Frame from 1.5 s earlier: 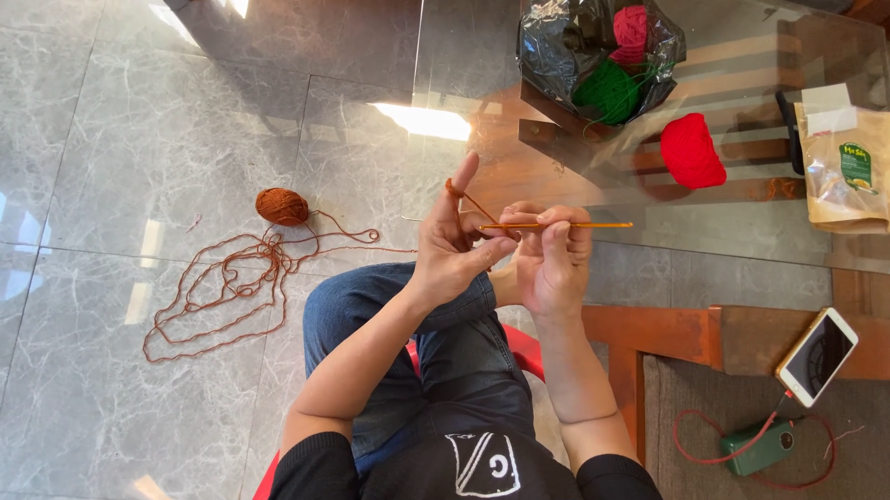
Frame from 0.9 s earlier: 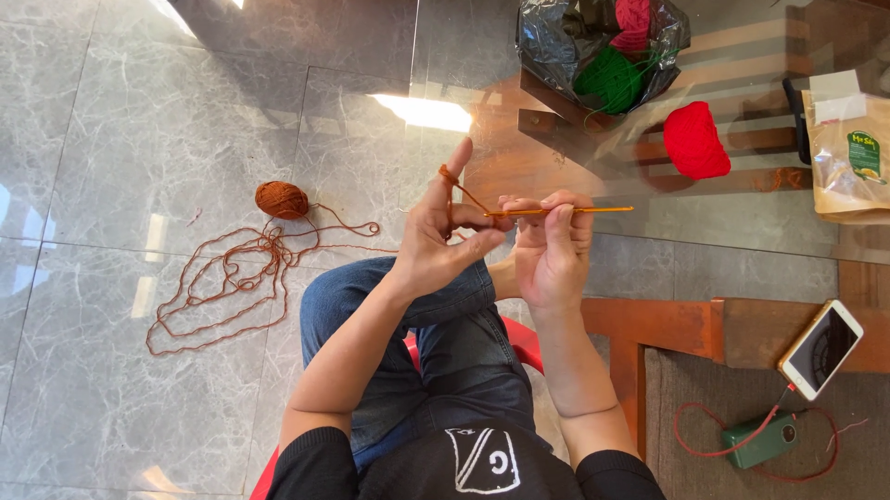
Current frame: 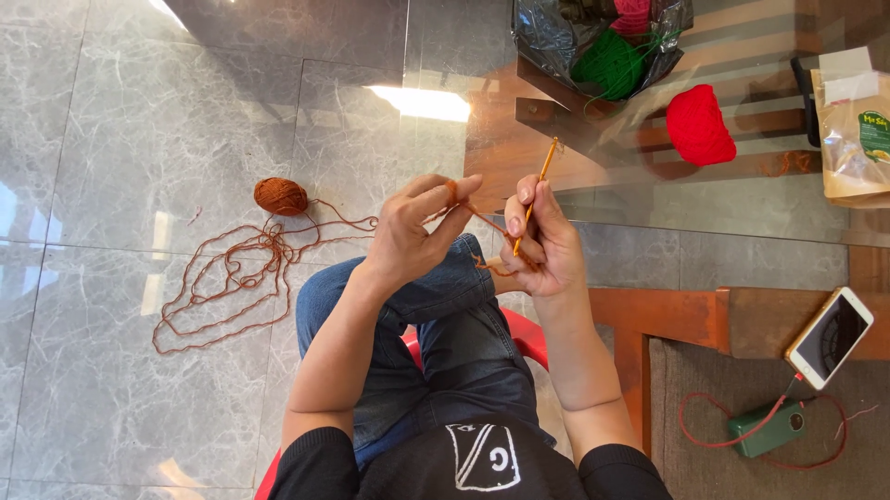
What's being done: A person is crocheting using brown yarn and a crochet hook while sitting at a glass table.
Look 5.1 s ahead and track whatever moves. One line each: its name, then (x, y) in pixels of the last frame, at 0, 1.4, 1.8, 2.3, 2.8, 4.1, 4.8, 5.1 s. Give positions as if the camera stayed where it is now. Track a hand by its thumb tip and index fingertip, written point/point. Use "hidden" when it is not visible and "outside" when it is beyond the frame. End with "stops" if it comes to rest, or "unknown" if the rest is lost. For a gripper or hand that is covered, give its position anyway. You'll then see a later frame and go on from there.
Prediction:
orange crochet hook: (535, 197) (540, 200) (541, 206) (538, 238) (526, 263) (541, 290) (554, 222) (543, 222)
brown yarn with crocheted chain: (509, 250) (495, 229) (490, 229) (489, 227) (482, 244) (479, 237) (480, 246) (492, 232)
left hand: (468, 206)/(480, 190) (503, 244)/(479, 164) (498, 235)/(456, 148) (492, 230)/(462, 158) (493, 250)/(476, 164) (482, 246)/(480, 194) (485, 247)/(477, 225) (505, 233)/(461, 128)
right hand: (543, 185)/(527, 195) (551, 197)/(532, 199) (533, 209)/(526, 210) (505, 234)/(516, 229) (491, 259)/(498, 252) (503, 270)/(513, 255) (533, 226)/(531, 228) (530, 219)/(524, 220)

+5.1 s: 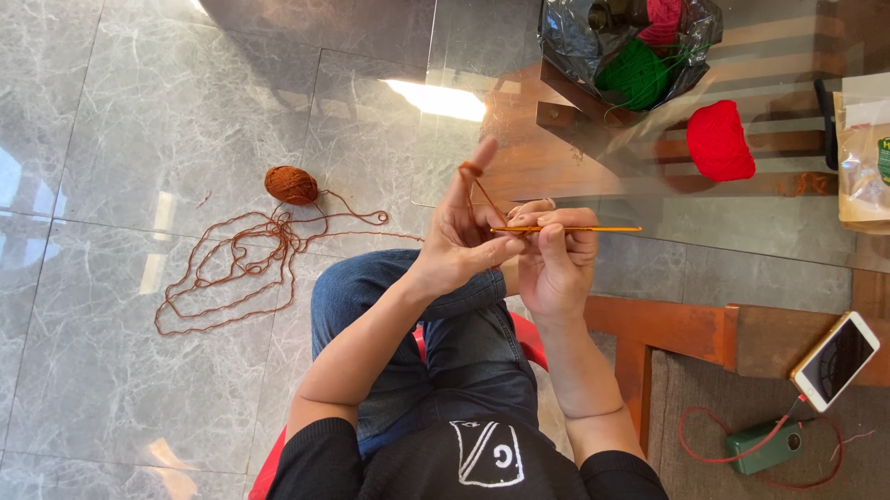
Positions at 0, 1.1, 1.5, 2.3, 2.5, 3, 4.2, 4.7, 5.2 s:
orange crochet hook: (566, 229) (556, 229) (569, 234) (567, 261) (531, 280) (556, 269) (593, 277) (599, 268) (569, 229)
brown yarn with crocheted chain: (515, 236) (502, 261) (509, 262) (515, 238) (513, 232) (514, 243) (503, 249) (502, 253) (517, 237)
left hand: (529, 238)/(490, 130) (468, 224)/(458, 232) (479, 210)/(474, 216) (521, 245)/(505, 173) (518, 236)/(493, 167) (521, 255)/(497, 169) (500, 256)/(501, 215) (495, 257)/(498, 225) (527, 246)/(473, 142)
right hand: (554, 226)/(546, 226) (539, 239)/(536, 240) (551, 241)/(549, 242) (527, 243)/(531, 235) (503, 240)/(510, 244) (520, 254)/(522, 245) (546, 258)/(547, 254) (553, 252)/(554, 253) (544, 230)/(536, 230)

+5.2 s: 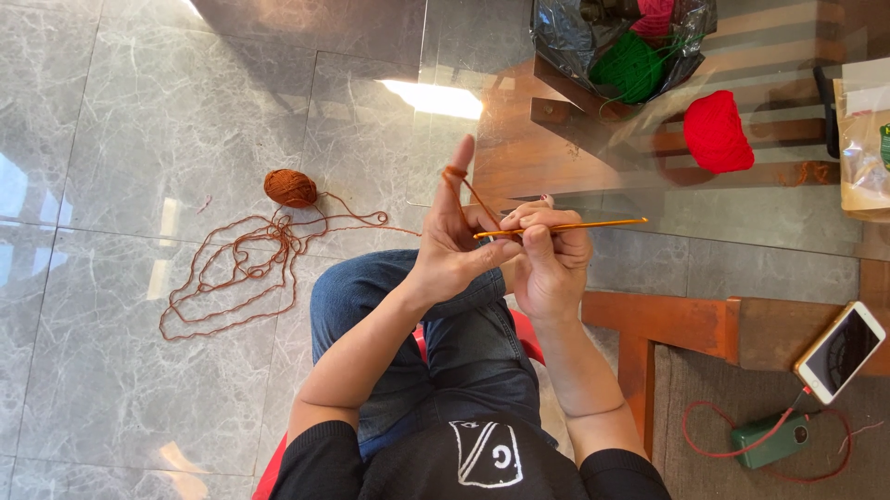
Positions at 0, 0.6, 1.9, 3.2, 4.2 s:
orange crochet hook: (560, 226) (541, 250) (553, 282) (578, 231) (578, 186)
brown yarn with crocheted chain: (509, 236) (506, 232) (486, 236) (498, 259) (529, 225)
left hand: (519, 245)/(462, 142) (509, 236)/(433, 145) (490, 248)/(469, 149) (499, 261)/(503, 208) (528, 260)/(521, 160)
right hand: (535, 228)/(527, 228) (505, 240)/(516, 233) (518, 270)/(519, 262) (560, 239)/(566, 230) (580, 183)/(574, 180)

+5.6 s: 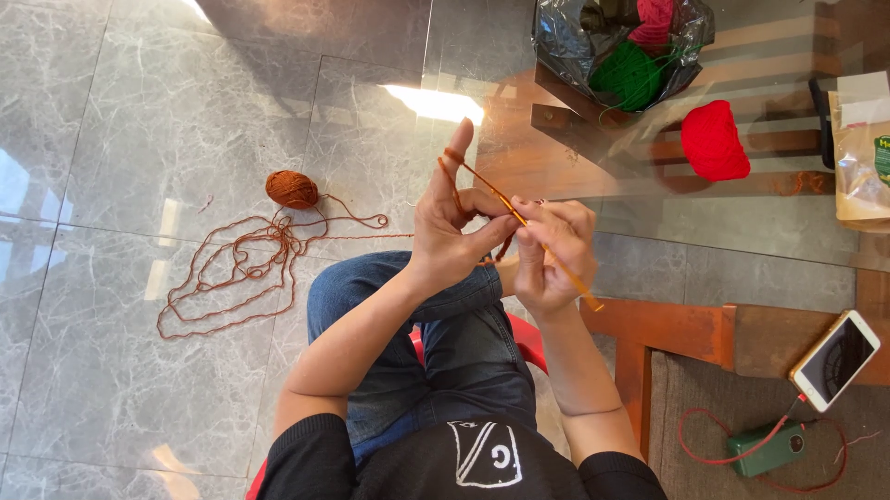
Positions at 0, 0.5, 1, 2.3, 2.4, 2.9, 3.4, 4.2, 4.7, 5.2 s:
orange crochet hook: (551, 254) (557, 266) (586, 263) (638, 209) (629, 204) (611, 216) (586, 214) (559, 249) (520, 270) (576, 285)
brown yarn with crocheted chain: (508, 239) (499, 253) (495, 243) (588, 228) (585, 221) (589, 246) (553, 245) (514, 228) (504, 236) (496, 242)
left hand: (522, 223)/(460, 125) (508, 256)/(492, 140) (490, 251)/(505, 172) (449, 200)/(456, 191) (458, 217)/(459, 233) (474, 237)/(449, 260) (436, 221)/(485, 175) (516, 234)/(482, 146) (510, 236)/(466, 138) (501, 256)/(488, 151)
right hand: (516, 232)/(523, 226) (530, 259)/(532, 253) (530, 245)/(544, 242) (638, 207)/(636, 200) (631, 203)/(629, 196) (625, 216)/(615, 213) (591, 215)/(584, 213) (532, 234)/(540, 232) (499, 250)/(503, 257) (545, 275)/(547, 262)

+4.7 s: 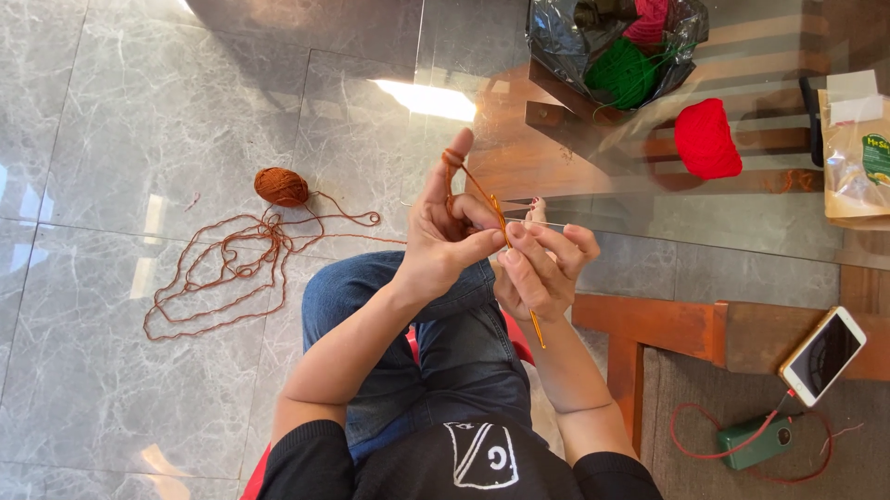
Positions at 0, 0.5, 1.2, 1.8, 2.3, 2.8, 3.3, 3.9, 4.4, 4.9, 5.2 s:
orange crochet hook: (519, 271) (576, 286) (545, 310) (578, 259) (623, 386) (581, 402) (647, 413) (650, 421) (648, 405) (596, 395) (591, 341)
brown yarn with crocheted chain: (502, 236) (495, 242) (487, 249) (499, 292) (552, 355) (553, 381) (540, 391) (534, 406) (539, 403) (546, 380) (545, 366)
left hand: (509, 236)/(463, 136) (499, 257)/(485, 149) (487, 259)/(512, 182) (499, 308)/(530, 221) (561, 374)/(572, 282) (579, 411)/(558, 295) (550, 431)/(576, 332) (530, 426)/(569, 353) (535, 418)/(570, 354) (550, 404)/(567, 329) (566, 421)/(579, 338)
right hand: (497, 250)/(501, 258) (545, 277)/(546, 263) (508, 288)/(510, 287) (563, 271)/(565, 261) (585, 368)/(595, 359) (563, 385)/(560, 389) (617, 415)/(611, 392) (628, 429)/(617, 407) (626, 417)/(614, 395) (572, 393)/(570, 380) (587, 344)/(579, 335)

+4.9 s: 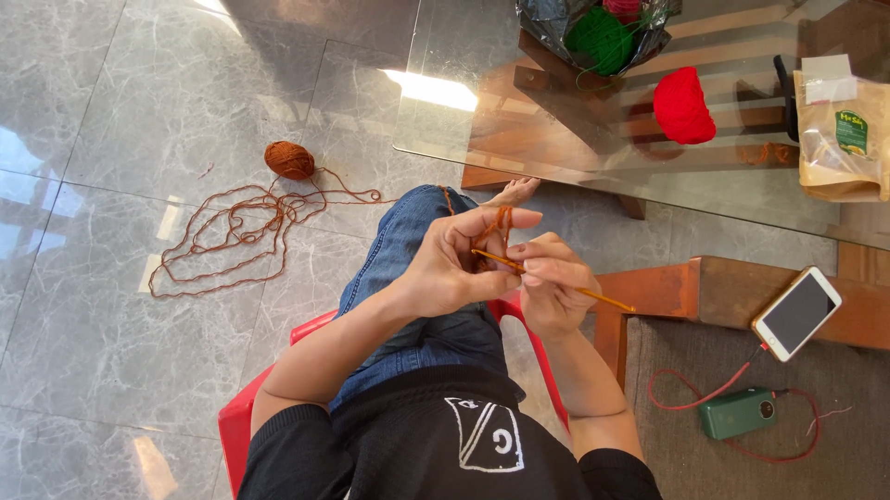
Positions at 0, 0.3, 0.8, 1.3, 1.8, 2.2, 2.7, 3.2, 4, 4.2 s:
orange crochet hook: (552, 279) (555, 244) (548, 257) (551, 264) (557, 240) (566, 243) (572, 249) (530, 289) (568, 218) (580, 225)
brown yarn with crocheted chain: (506, 262) (507, 251) (504, 252) (492, 257) (486, 263) (483, 271) (485, 249) (489, 234) (495, 250) (497, 246)
left hand: (508, 280)/(525, 210) (518, 281)/(530, 199) (506, 274)/(508, 208) (501, 273)/(498, 209) (493, 269)/(491, 219) (488, 273)/(492, 229) (487, 253)/(485, 209) (496, 241)/(487, 210) (499, 255)/(493, 209) (498, 251)/(493, 208)
right hand: (530, 275)/(530, 268) (550, 244)/(544, 241) (531, 251)/(528, 246) (531, 262)/(530, 255) (550, 247)/(541, 244) (556, 251)/(546, 246) (545, 252)/(540, 250) (506, 269)/(510, 266) (558, 227)/(553, 221) (562, 231)/(560, 225)

